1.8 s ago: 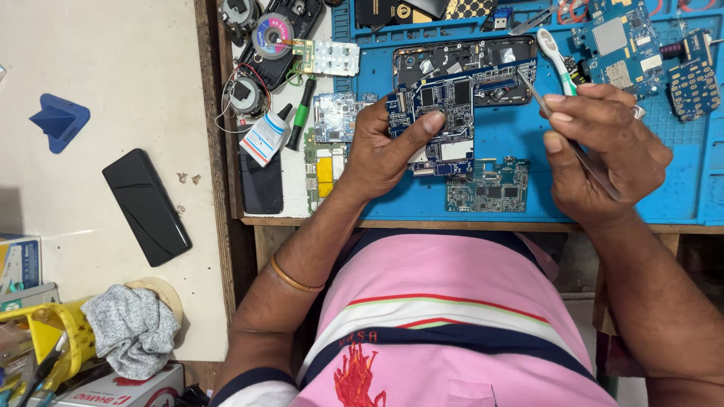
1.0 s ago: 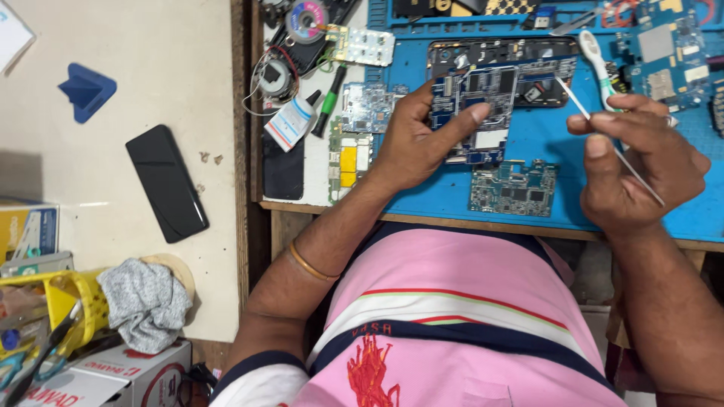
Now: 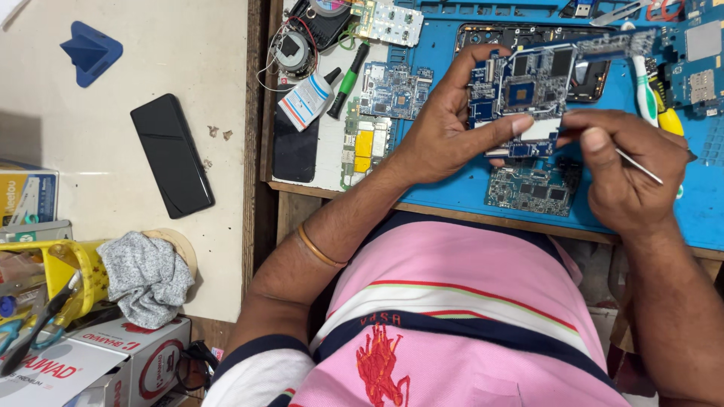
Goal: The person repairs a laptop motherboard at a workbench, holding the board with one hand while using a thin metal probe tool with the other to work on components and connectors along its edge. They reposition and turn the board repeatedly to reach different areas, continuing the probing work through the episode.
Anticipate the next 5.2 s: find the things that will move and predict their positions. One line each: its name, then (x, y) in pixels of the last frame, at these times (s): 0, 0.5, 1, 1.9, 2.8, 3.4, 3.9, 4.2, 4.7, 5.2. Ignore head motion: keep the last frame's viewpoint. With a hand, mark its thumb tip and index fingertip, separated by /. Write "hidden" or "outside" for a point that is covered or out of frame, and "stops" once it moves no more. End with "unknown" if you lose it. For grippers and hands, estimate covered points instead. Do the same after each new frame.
blue L-shaped motherboard: (523, 94) (573, 87) (565, 94) (567, 97) (578, 97) (586, 90) (583, 93) (590, 90) (646, 61) (691, 54)
metal tweezers: (620, 154) (640, 153) (636, 156) (645, 153) (662, 151) (677, 145) (674, 146) (682, 145) outside outside
left hand: (522, 126)/(508, 61) (537, 102)/(536, 56) (521, 90)/(530, 58) (516, 87)/(528, 66) (531, 87)/(534, 76) (533, 80)/(546, 63) (535, 81)/(539, 76) (542, 78)/(545, 76) (586, 109)/(590, 19) (639, 149)/outside
right hand: (582, 130)/(571, 120) (596, 133)/(602, 136) (592, 137)/(595, 146) (596, 134)/(599, 143) (609, 131)/(613, 143) (618, 126)/(622, 138) (617, 127)/(621, 139) (624, 126)/(625, 136) (679, 103)/(672, 119) (714, 105)/(705, 120)

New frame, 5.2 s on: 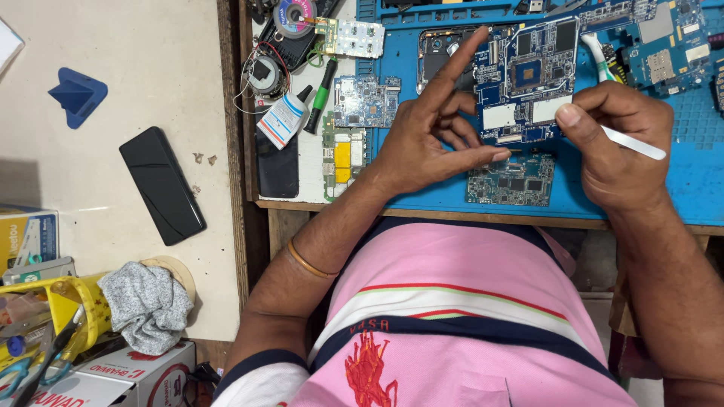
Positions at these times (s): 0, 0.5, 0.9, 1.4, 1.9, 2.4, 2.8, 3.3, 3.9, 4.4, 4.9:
blue L-shaped motherboard: (528, 74) (523, 75) (514, 82) (536, 80) (554, 95) (525, 65) (521, 70) (525, 67) (523, 61) (523, 90) (511, 95)
metal tweezers: (609, 133) (604, 132) (604, 137) (630, 126) (661, 119) (608, 148) (570, 141) (566, 143) (565, 141) stops
left hand: (501, 157)/(472, 37) (496, 161)/(466, 41) (494, 171)/(463, 52) (496, 163)/(478, 63) (511, 115)/(519, 89) (479, 100)/(493, 64) (477, 100)/(492, 66) (478, 102)/(489, 63) (477, 101)/(488, 57) (472, 94)/(490, 73) (461, 82)/(483, 66)
right hand: (563, 113)/(565, 125) (558, 112)/(560, 126) (558, 120)/(558, 129) (584, 98)/(583, 112) (616, 92)/(614, 105) (593, 132)/(604, 114) (555, 143)/(565, 137) (547, 146)/(560, 140) (549, 140)/(558, 136) (540, 146)/(554, 144) (545, 141)/(556, 139)

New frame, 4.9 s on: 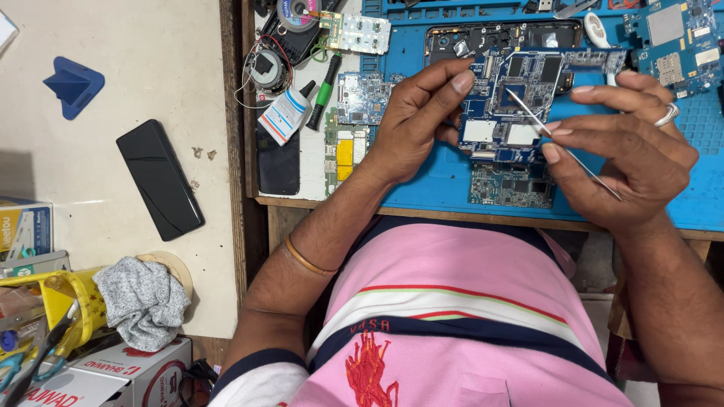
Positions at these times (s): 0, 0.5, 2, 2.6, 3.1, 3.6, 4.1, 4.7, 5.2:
blue L-shaped motherboard: (514, 96) (518, 109) (499, 83) (487, 103) (495, 106) (501, 111) (543, 104) (558, 110) (554, 105)
metal tweezers: (563, 146) (561, 140) (569, 158) (530, 168) (556, 171) (555, 170) (602, 140) (603, 134) (593, 139)
left hand: (461, 81)/(485, 66) (469, 96)/(493, 79) (449, 73)/(473, 64) (449, 87)/(466, 68) (461, 88)/(475, 69) (467, 92)/(479, 76) (497, 100)/(510, 76) (508, 107)/(521, 82) (507, 102)/(519, 75)
right hand: (548, 145)/(559, 143) (544, 140)/(558, 133) (542, 147)/(549, 135) (500, 166)/(499, 156) (522, 169)/(522, 161) (519, 168)/(517, 162) (583, 129)/(584, 115) (579, 129)/(582, 110) (572, 130)/(574, 118)

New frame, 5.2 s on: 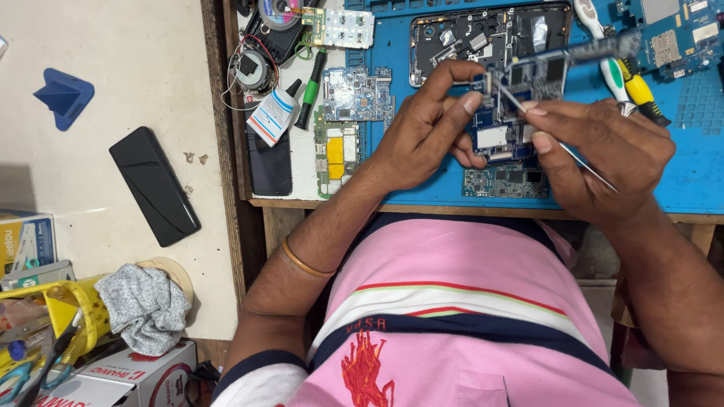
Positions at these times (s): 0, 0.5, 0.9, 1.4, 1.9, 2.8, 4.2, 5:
blue L-shaped motherboard: (518, 102) (515, 96) (503, 74) (514, 85) (514, 106) (483, 112) (483, 70) (484, 74)
metal tweezers: (555, 137) (555, 128) (604, 130) outside (714, 93) (648, 94) (589, 112) (582, 117)
left hand: (469, 101)/(482, 71) (468, 98)/(482, 68) (450, 78)/(464, 51) (461, 64)/(482, 43) (468, 73)/(492, 51) (439, 84)/(460, 69) (425, 77)/(430, 53) (431, 86)/(437, 46)
right hand: (534, 128)/(535, 115) (534, 124)/(536, 105) (585, 124)/(576, 103) (722, 80)/outside (623, 117)/(666, 73) (573, 117)/(606, 84) (523, 138)/(553, 95) (520, 146)/(548, 104)

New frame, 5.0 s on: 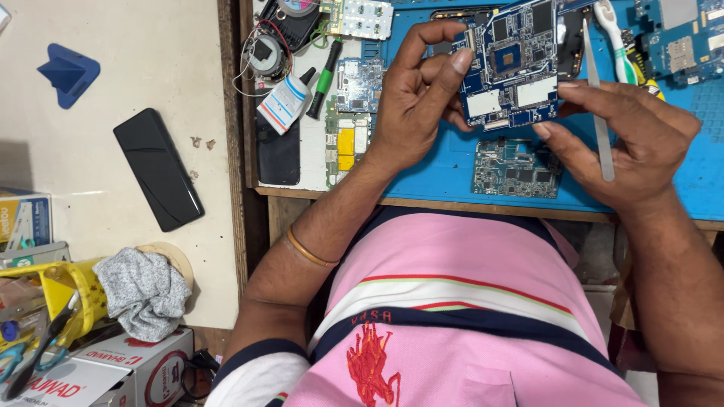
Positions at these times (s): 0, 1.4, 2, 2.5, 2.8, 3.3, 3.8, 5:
blue L-shaped motherboard: (508, 58) (542, 42) (541, 41) (534, 46) (529, 50) (522, 49) (518, 57) (523, 50)
metal tweezers: (596, 102) (628, 100) (625, 99) (623, 97) (614, 101) (605, 100) (608, 102) (618, 89)
left hand: (458, 67)/(464, 30) (524, 136)/outside (513, 119)/(479, 12) (507, 107)/(478, 10) (503, 111)/(478, 13) (496, 110)/(471, 9) (463, 70)/(470, 27) (457, 61)/(469, 47)
right hand: (535, 129)/(566, 89) (557, 125)/(595, 88) (556, 124)/(595, 86) (560, 120)/(588, 86) (553, 123)/(581, 88) (545, 121)/(572, 86) (553, 120)/(574, 85) (563, 109)/(585, 74)

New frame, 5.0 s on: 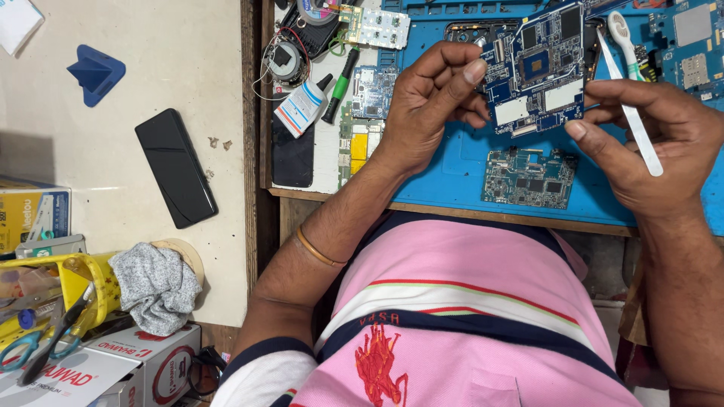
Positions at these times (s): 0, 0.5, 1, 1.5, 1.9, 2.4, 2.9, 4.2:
blue L-shaped motherboard: (536, 64) (536, 59) (540, 56) (552, 51) (556, 51) (567, 53) (572, 56) (554, 69)
metal tweezers: (628, 104) (628, 103) (621, 106) (627, 103) (630, 103) (641, 106) (645, 106) (656, 117)
left hand: (473, 73)/(484, 61) (470, 69)/(486, 53) (481, 84)/(494, 60) (492, 109)/(506, 65) (490, 111)/(503, 73) (497, 110)/(505, 82) (498, 112)/(495, 84) (514, 94)/(512, 99)
right hand: (574, 122)/(596, 89) (576, 118)/(595, 85) (573, 120)/(585, 89) (579, 116)/(594, 86) (580, 117)/(596, 86) (585, 117)/(607, 92) (588, 117)/(612, 95) (601, 140)/(620, 103)

